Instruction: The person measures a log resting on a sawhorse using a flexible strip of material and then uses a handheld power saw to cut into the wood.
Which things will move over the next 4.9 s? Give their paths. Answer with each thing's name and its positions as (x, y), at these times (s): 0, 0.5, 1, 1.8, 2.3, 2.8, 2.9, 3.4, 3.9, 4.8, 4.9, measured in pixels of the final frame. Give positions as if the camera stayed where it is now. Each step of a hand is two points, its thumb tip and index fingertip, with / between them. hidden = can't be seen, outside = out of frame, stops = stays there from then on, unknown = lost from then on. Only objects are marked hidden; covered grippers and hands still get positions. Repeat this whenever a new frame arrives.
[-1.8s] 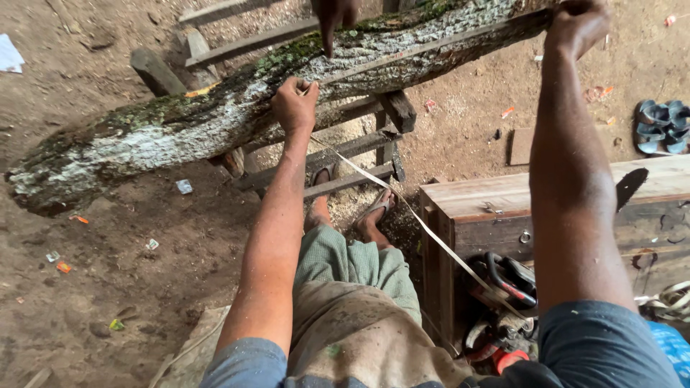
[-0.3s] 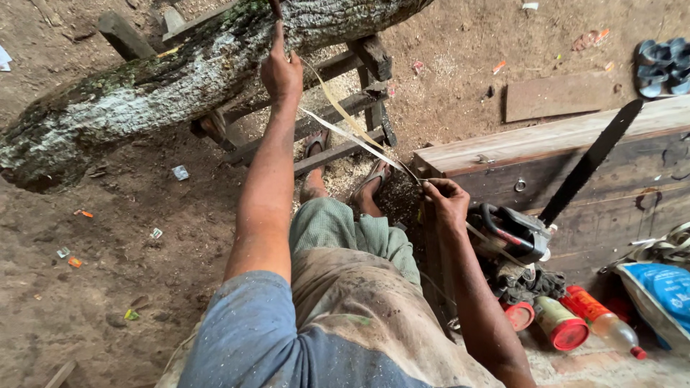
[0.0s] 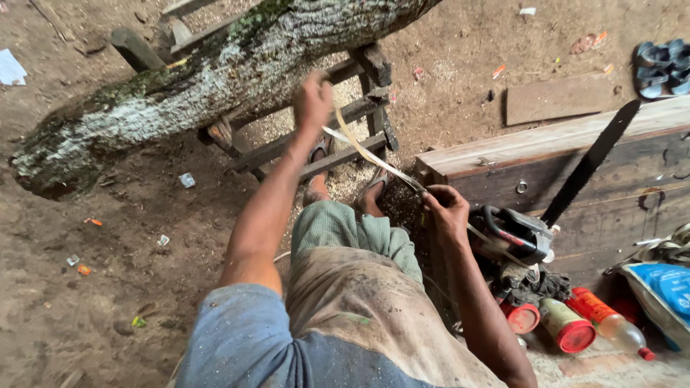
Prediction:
white flexible measuring strip: (367, 153) (444, 230) (564, 349) (508, 309) (530, 332) (555, 357) (547, 380) (556, 248) stops
black and red electric chainsaw: (522, 235) (522, 235) (522, 235) (522, 235) (522, 235) (522, 235) (522, 235) (516, 251) (514, 245) (423, 183) (401, 167)
left hand: (330, 88)/(323, 68) (500, 264)/(519, 257) (465, 220)/(469, 210) (475, 257)/(482, 245) (475, 311)/(487, 300) (465, 309)/(472, 306) (467, 317)/(468, 308) (548, 277)/(550, 264) (514, 255)/(513, 246) (418, 216)/(414, 209) (399, 201)/(396, 195)
right hand: (424, 194)/(428, 185) (452, 251)/(454, 239) outside outside unknown

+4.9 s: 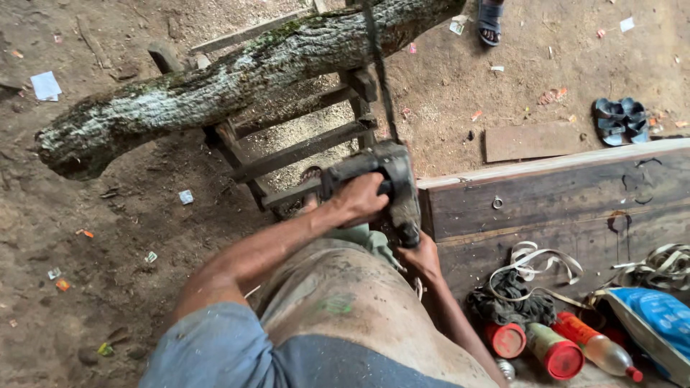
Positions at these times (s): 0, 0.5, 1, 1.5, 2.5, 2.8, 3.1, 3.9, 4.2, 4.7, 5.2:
black and red electric chainsaw: (386, 176) (330, 136) (320, 131) (314, 127) (307, 136) (304, 136) (302, 136) (308, 132) (303, 123) (302, 117) (299, 114)
left hand: (383, 200)/(381, 196) (318, 153)/(309, 153) (311, 144)/(301, 144) (306, 144)/(302, 142) (295, 145)/(286, 128) (293, 146)/(285, 131) (290, 147)/(284, 134) (296, 147)/(293, 136) (291, 139)/(288, 132) (290, 130)/(286, 125) (287, 125)/(282, 123)
right hand: (393, 245)/(402, 230) (340, 198)/(348, 187) (327, 190)/(340, 177) (326, 190)/(337, 177) (322, 194)/(332, 181) (320, 193)/(325, 182) (321, 193)/(326, 178) (317, 191)/(326, 180) (314, 183)/(322, 170) (311, 175)/(318, 166) (310, 172)/(316, 163)

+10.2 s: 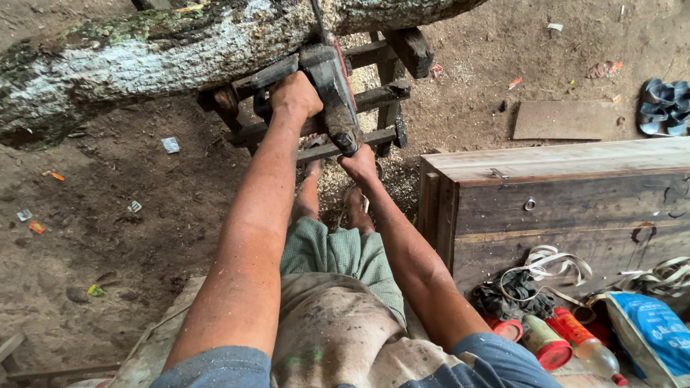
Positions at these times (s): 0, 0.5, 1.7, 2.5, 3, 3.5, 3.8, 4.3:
left hand: (312, 104)/(304, 95) (312, 106)/(305, 96) (304, 100)/(298, 100) (310, 103)/(294, 81) (313, 102)/(295, 86) (316, 101)/(293, 84) (312, 100)/(293, 87) (312, 100)/(298, 83)
right hand: (336, 154)/(340, 150) (337, 157)/(342, 155) (342, 159)/(349, 157) (344, 165)/(347, 161) stops

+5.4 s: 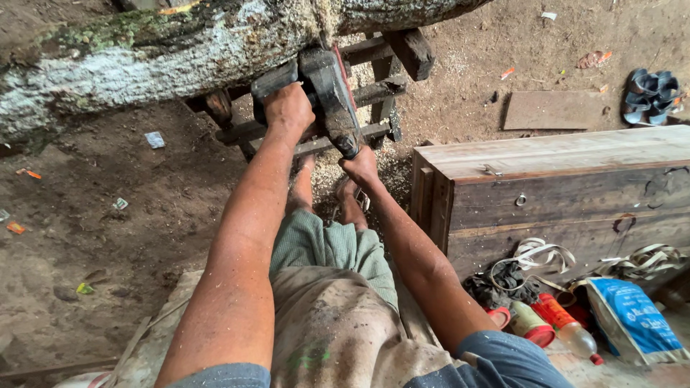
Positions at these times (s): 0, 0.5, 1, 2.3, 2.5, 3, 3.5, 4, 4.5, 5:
left hand: (310, 109)/(299, 97) (306, 103)/(302, 94) (310, 108)/(298, 90) (304, 113)/(289, 92) (305, 114)/(291, 91) (308, 111)/(285, 73) (310, 114)/(292, 69) (311, 113)/(293, 73) (313, 111)/(299, 95) (314, 107)/(300, 90)
right hand: (338, 161)/(340, 155) (334, 148)/(337, 137) (333, 151)/(338, 139) (341, 170)/(343, 166) (342, 170)/(342, 165) (344, 172)/(345, 166) (343, 169)/(345, 160) (341, 162)/(343, 155) (337, 157)/(339, 145) (334, 148)/(337, 134)

